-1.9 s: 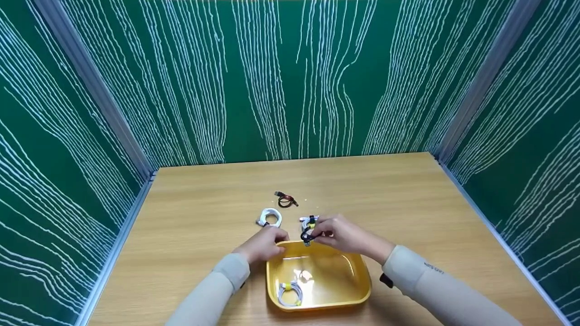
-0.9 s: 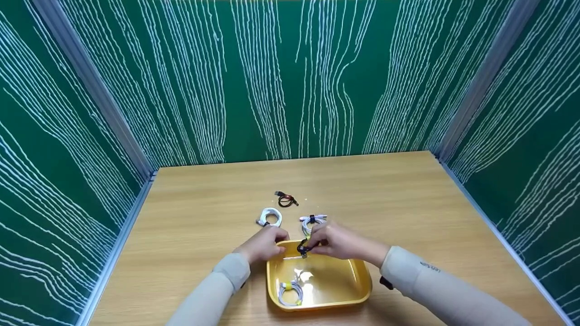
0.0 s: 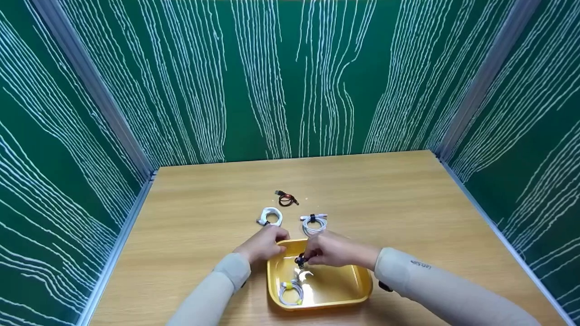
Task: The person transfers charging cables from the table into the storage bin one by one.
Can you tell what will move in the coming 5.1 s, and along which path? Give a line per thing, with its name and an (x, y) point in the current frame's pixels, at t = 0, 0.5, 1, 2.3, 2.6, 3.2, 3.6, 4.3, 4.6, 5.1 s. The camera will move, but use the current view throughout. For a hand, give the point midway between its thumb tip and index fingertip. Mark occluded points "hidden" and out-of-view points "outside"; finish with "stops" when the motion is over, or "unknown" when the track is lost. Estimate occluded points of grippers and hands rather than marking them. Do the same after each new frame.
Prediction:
coiled black cable with yellow tie: (301, 260) (299, 263) (297, 262) (291, 261) stops
right hand: (320, 261) (316, 265) (315, 263) (311, 263) (310, 266) (307, 270) (310, 265) (311, 252) (313, 248) (314, 238)

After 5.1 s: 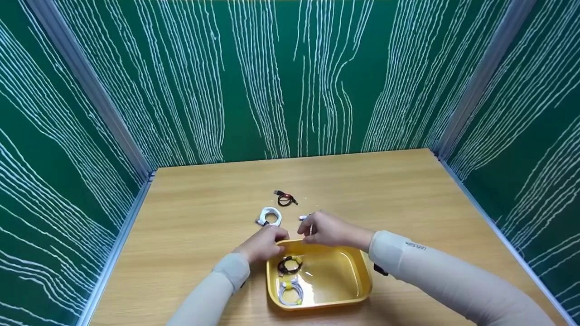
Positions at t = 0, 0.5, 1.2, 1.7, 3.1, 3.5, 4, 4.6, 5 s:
right hand: (314, 237) (314, 229) (316, 213) (318, 211) (324, 218) (326, 219) stops

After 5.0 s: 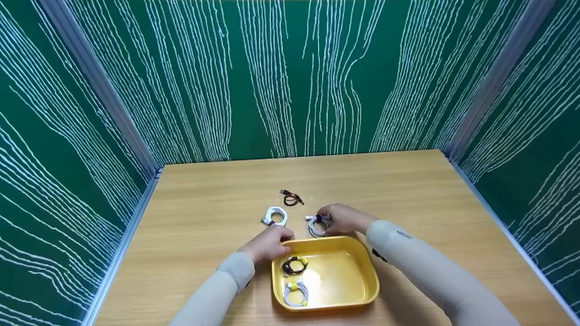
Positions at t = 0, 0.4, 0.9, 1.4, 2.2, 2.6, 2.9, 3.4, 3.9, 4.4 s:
coiled white cable with black tie: (319, 225) (321, 227) (322, 224) (324, 220) (327, 222) (327, 222) (327, 223) (327, 224) (327, 223) (330, 217)
right hand: (331, 224) (333, 226) (335, 224) (336, 219) (338, 219) (337, 219) (336, 219) (339, 218) (340, 214) (343, 208)

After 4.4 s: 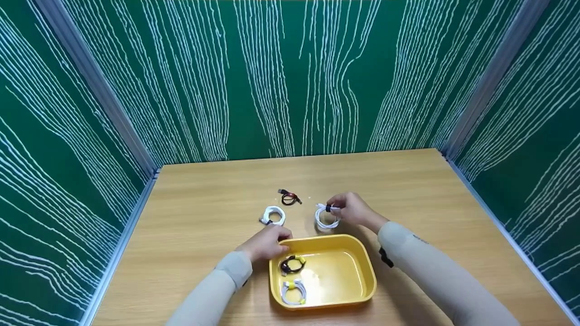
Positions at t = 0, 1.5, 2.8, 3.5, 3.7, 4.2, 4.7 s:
coiled white cable with black tie: (327, 216) (328, 212) (323, 225) (322, 239) (321, 241) (322, 252) (322, 262)
right hand: (340, 207) (341, 202) (335, 214) (332, 226) (331, 228) (331, 238) (331, 249)

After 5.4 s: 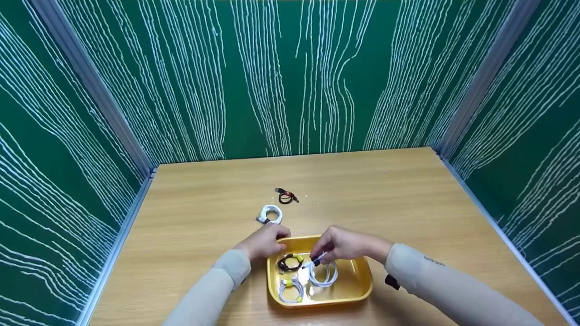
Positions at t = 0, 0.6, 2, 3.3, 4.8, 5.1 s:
coiled white cable with black tie: (323, 273) (321, 285) stops
right hand: (328, 259) (326, 271) (324, 275) (326, 246) (341, 228) (341, 231)

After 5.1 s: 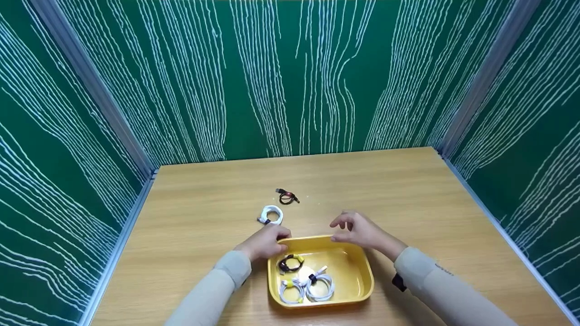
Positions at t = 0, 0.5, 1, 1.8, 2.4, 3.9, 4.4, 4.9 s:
left hand: (298, 246) (297, 246) (299, 246) (299, 246) (300, 246) (290, 220) stops

